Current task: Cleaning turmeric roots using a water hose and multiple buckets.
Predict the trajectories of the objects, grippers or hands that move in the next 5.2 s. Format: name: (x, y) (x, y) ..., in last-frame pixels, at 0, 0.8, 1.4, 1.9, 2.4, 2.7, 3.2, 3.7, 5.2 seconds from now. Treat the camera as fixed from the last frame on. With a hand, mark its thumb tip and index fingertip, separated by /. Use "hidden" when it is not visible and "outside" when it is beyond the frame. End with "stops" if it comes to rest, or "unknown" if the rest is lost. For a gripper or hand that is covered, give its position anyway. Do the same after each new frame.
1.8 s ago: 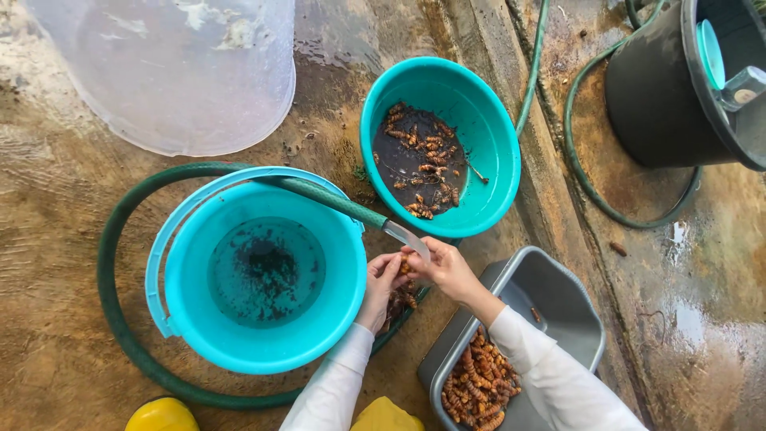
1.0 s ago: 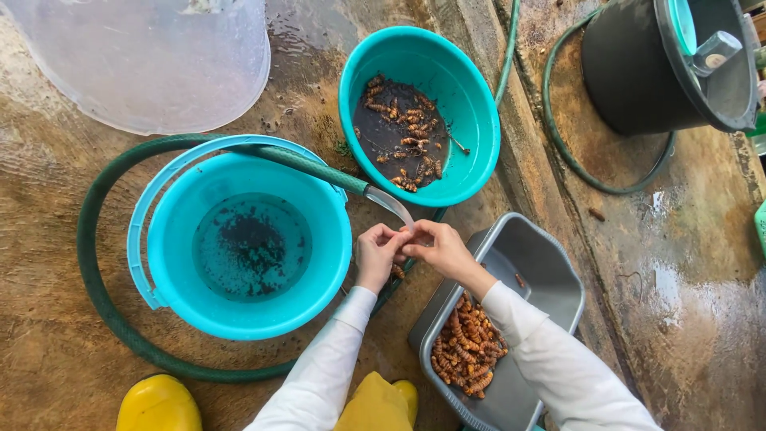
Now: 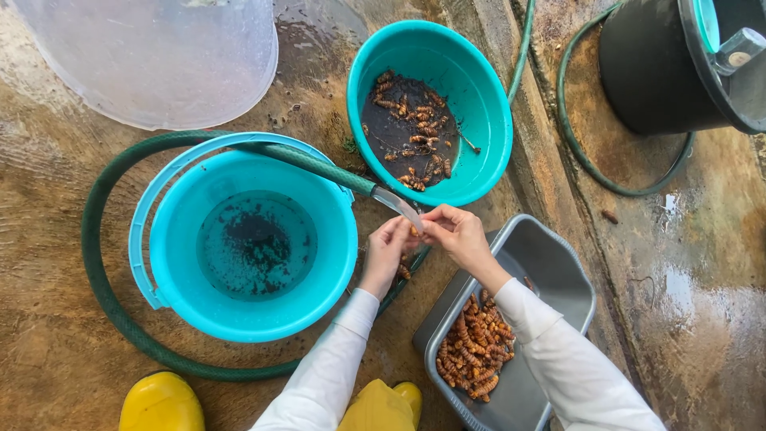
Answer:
knobby turmeric root: hidden hidden hidden hidden hidden hidden hidden (410, 106) (431, 214)
left hand: (407, 222)/(414, 223) (410, 224)/(419, 239) (410, 221)/(419, 242) (409, 217)/(426, 229) (417, 224)/(423, 240) (422, 239)/(419, 242) (417, 241)/(413, 238) (408, 237)/(409, 234) (390, 227)/(397, 224)
right hand: (423, 226)/(419, 222) (423, 215)/(421, 226) (417, 223)/(406, 222) (419, 241)/(411, 220) (431, 231)/(427, 224) (494, 274)/(487, 262) (411, 104)/(401, 90) (410, 101)/(407, 89) (427, 222)/(427, 205)

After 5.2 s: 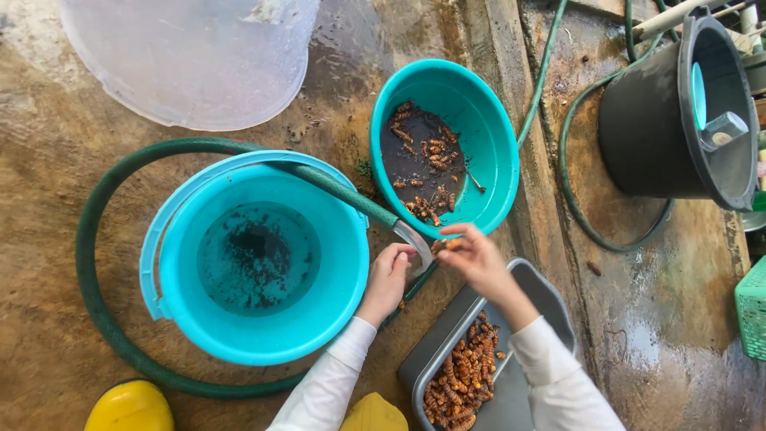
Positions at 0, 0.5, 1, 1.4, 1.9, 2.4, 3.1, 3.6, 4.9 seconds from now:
knobby turmeric root: (448, 245) (412, 264) (412, 277) (419, 268) (427, 265) (426, 267) (417, 254) (426, 248) (423, 259)
left hand: (405, 253)/(411, 251) (407, 261)/(407, 258) (408, 257)/(406, 266) (418, 258)/(422, 256) (425, 263)/(426, 255) (420, 256)/(419, 260) (418, 254)/(406, 263) (415, 262)/(419, 254) (422, 268)/(416, 260)
right hand: (444, 253)/(445, 236) (421, 253)/(409, 254) (419, 265)/(412, 253) (433, 261)/(430, 257) (438, 252)/(436, 251) (431, 254)/(425, 256) (429, 264)/(429, 255) (437, 257)/(428, 241) (436, 262)/(429, 257)

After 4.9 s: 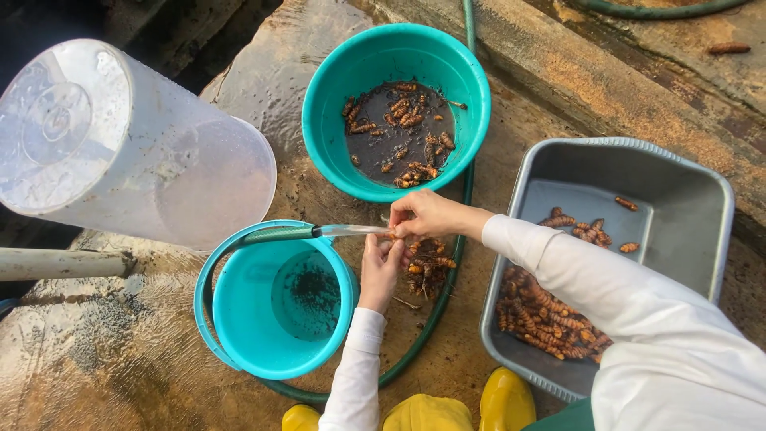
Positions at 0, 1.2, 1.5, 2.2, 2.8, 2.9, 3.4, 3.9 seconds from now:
knobby turmeric root: (391, 235) (440, 250) hidden hidden hidden hidden hidden hidden
slender turmeric root: (363, 127) (363, 127) (363, 127) (357, 129) (382, 228) (386, 238) stops
left hand: (401, 240)/(396, 236) (395, 254)/(393, 241) (343, 254)/(324, 241) (332, 259)/(319, 232) (323, 258)/(303, 234) (321, 260)/(302, 236) (374, 249)/(366, 239) (381, 246)/(375, 240)
right hand: (395, 232)/(394, 229) (443, 245)/(444, 243) (438, 201)/(442, 205) (357, 135)/(354, 128) (373, 239)/(368, 236) (377, 234)/(377, 237) (377, 226)/(381, 228) (386, 235)/(383, 233)

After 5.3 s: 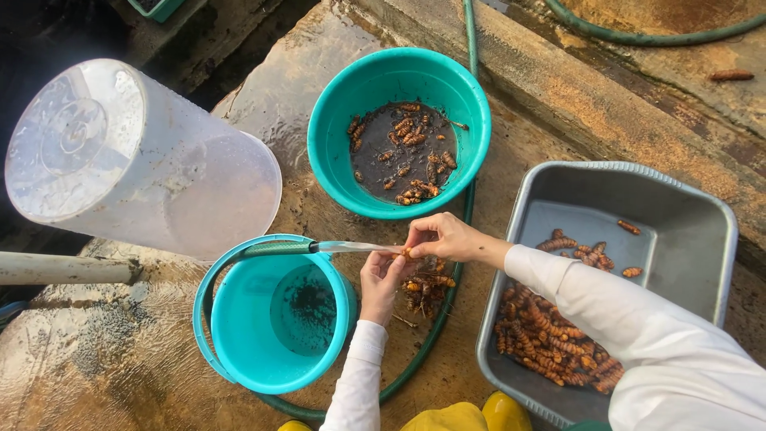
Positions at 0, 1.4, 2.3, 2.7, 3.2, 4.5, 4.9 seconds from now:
thick ridged turmeric root: (356, 128) (356, 128) (356, 128) (356, 128) (351, 136) (405, 254) (408, 264)
left hand: (401, 257)/(401, 249) (388, 242)/(396, 244) (399, 264)/(399, 253) (413, 285)/(409, 276) (410, 284)/(405, 279) (398, 259)/(401, 260) (391, 257)/(396, 254)
right hand: (412, 254)/(410, 248) (400, 245)/(404, 244) (400, 181)/(397, 181) (362, 134)/(354, 131) (364, 140)/(359, 134) (410, 252)/(400, 253) (412, 253)/(414, 258)

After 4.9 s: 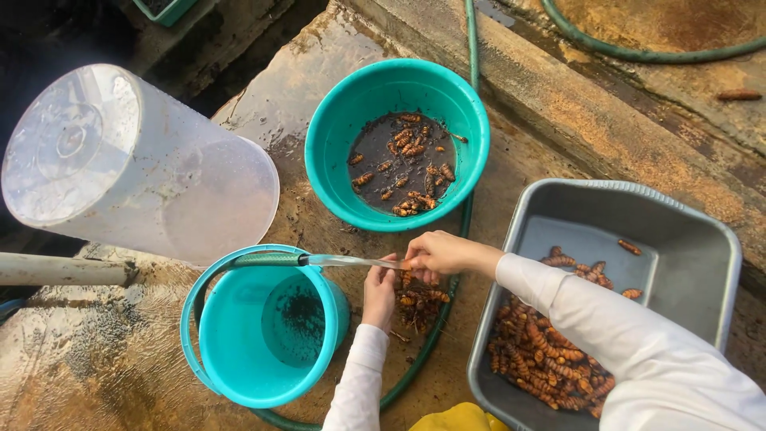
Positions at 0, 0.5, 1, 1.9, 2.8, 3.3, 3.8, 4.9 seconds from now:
thick ridged turmeric root: (406, 274) (398, 273) (415, 254) (396, 267) (397, 266) (391, 269) (393, 261) (396, 264)
left hand: (390, 265)/(395, 262) (391, 259)/(398, 262) (414, 246)/(417, 251) (385, 258)/(397, 276) (382, 257)/(391, 276) (379, 257)/(393, 274) (381, 258)/(394, 271) (379, 260)/(389, 268)
right hand: (411, 264)/(413, 268) (397, 261)/(398, 261) (412, 250)/(426, 249) (387, 254)/(395, 261) (392, 255)/(390, 260) (380, 257)/(383, 255) (390, 243)/(393, 258) (389, 245)/(394, 251)

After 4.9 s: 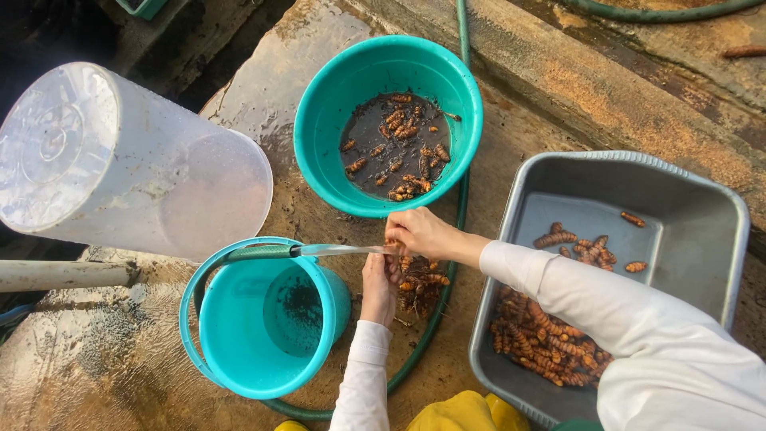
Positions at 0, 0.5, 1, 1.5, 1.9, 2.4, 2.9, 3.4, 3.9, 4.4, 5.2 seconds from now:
tapered turmeric root: (356, 165) (356, 165) (351, 156) (388, 224) (398, 246) (401, 250) (400, 235) (399, 231) (392, 233) (399, 247) (392, 244)
left hand: (378, 248)/(389, 257) (410, 238)/(417, 233) (405, 243)/(409, 240) (374, 237)/(394, 235) (387, 245)/(389, 244) (388, 240)/(390, 241) (390, 237)/(393, 236) (390, 230)/(397, 236) (379, 242)/(390, 243) (384, 242)/(396, 241) (375, 236)/(394, 246)
right hand: (388, 233)/(393, 239) (458, 269)/(475, 258) (354, 160)/(349, 161) (387, 222)/(389, 219) (389, 236)/(392, 233) (393, 233)/(404, 237) (401, 225)/(412, 237) (399, 220)/(411, 227) (395, 225)/(406, 227) (393, 239)/(392, 227) (391, 224)/(385, 230)

